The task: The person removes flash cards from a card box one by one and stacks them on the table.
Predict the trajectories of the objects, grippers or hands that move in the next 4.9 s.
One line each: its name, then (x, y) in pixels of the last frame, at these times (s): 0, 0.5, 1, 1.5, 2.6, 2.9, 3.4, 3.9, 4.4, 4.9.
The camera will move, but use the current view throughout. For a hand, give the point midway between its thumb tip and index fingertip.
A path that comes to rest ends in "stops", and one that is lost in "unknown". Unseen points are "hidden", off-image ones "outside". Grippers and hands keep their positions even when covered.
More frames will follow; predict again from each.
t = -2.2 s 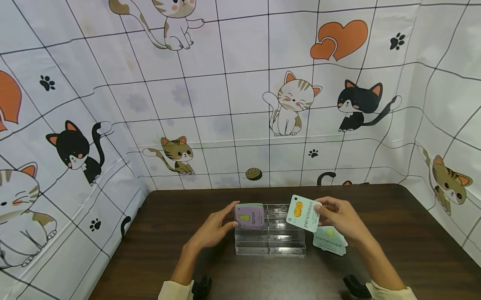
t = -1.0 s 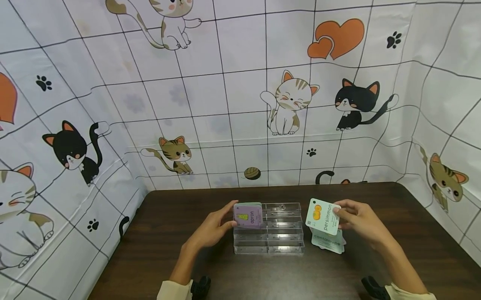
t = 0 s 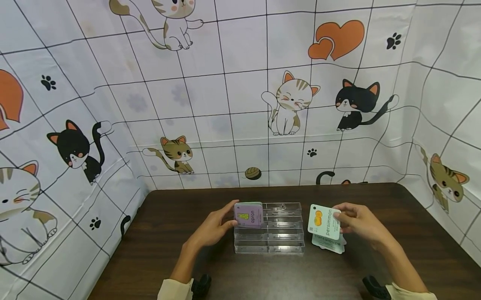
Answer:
right hand: (334, 213) (335, 215) (335, 217) (336, 218) (336, 217) (331, 214) (326, 211) (316, 209) (307, 207) (300, 206)

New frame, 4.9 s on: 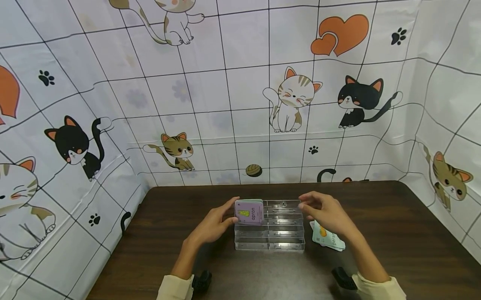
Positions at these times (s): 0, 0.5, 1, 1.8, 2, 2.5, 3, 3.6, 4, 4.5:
right hand: (301, 204) (295, 206) (289, 207) (281, 207) (279, 207) (275, 207) (271, 207) (269, 208) stops

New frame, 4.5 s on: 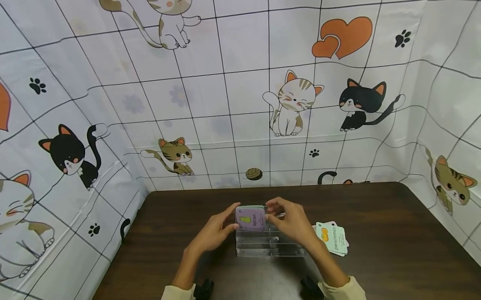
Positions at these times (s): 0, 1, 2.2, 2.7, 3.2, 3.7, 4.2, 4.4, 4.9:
purple apron flash card: (250, 218) (250, 218) (252, 217) (256, 209) (262, 209) (275, 212) (293, 217) (302, 220) (309, 220)
right hand: (268, 212) (265, 213) (264, 211) (267, 207) (273, 206) (285, 205) (302, 210) (309, 212) (317, 213)

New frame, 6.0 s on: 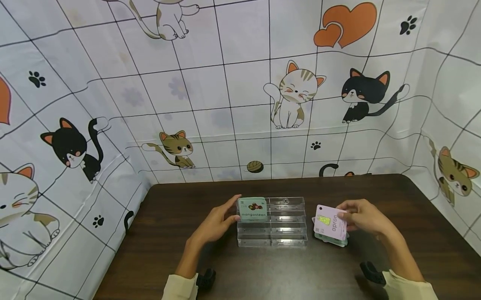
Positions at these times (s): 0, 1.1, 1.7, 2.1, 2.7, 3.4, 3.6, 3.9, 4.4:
purple apron flash card: (331, 223) (328, 227) (329, 228) (322, 234) stops
right hand: (339, 214) (341, 216) (342, 216) (341, 213) (330, 205) (321, 204) (319, 204) (317, 203) (310, 201)

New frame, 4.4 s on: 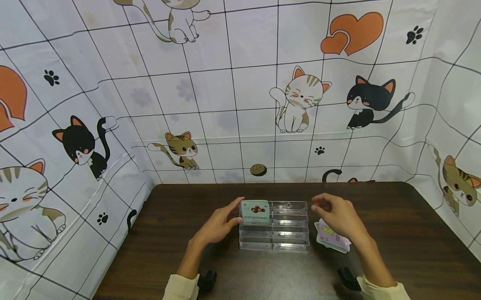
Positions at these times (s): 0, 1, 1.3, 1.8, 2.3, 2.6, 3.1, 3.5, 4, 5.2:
right hand: (314, 206) (307, 206) (306, 206) (306, 205) (304, 204) (302, 203) (298, 203) (292, 204) (285, 205) (271, 208)

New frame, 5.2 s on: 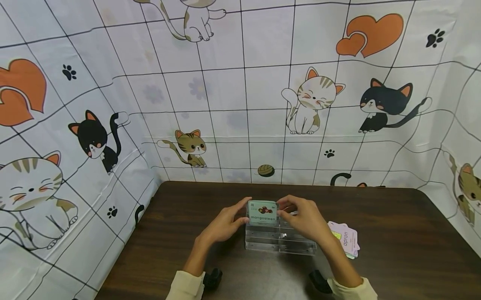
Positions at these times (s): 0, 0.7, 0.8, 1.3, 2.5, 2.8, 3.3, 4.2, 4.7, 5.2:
mint green mangosteen flash card: (262, 212) (262, 213) (262, 213) (262, 213) (265, 207) (268, 205) (277, 205) (292, 204) (303, 206) (312, 208)
right hand: (279, 209) (275, 208) (275, 208) (273, 209) (279, 202) (282, 202) (291, 201) (306, 200) (316, 201) (326, 202)

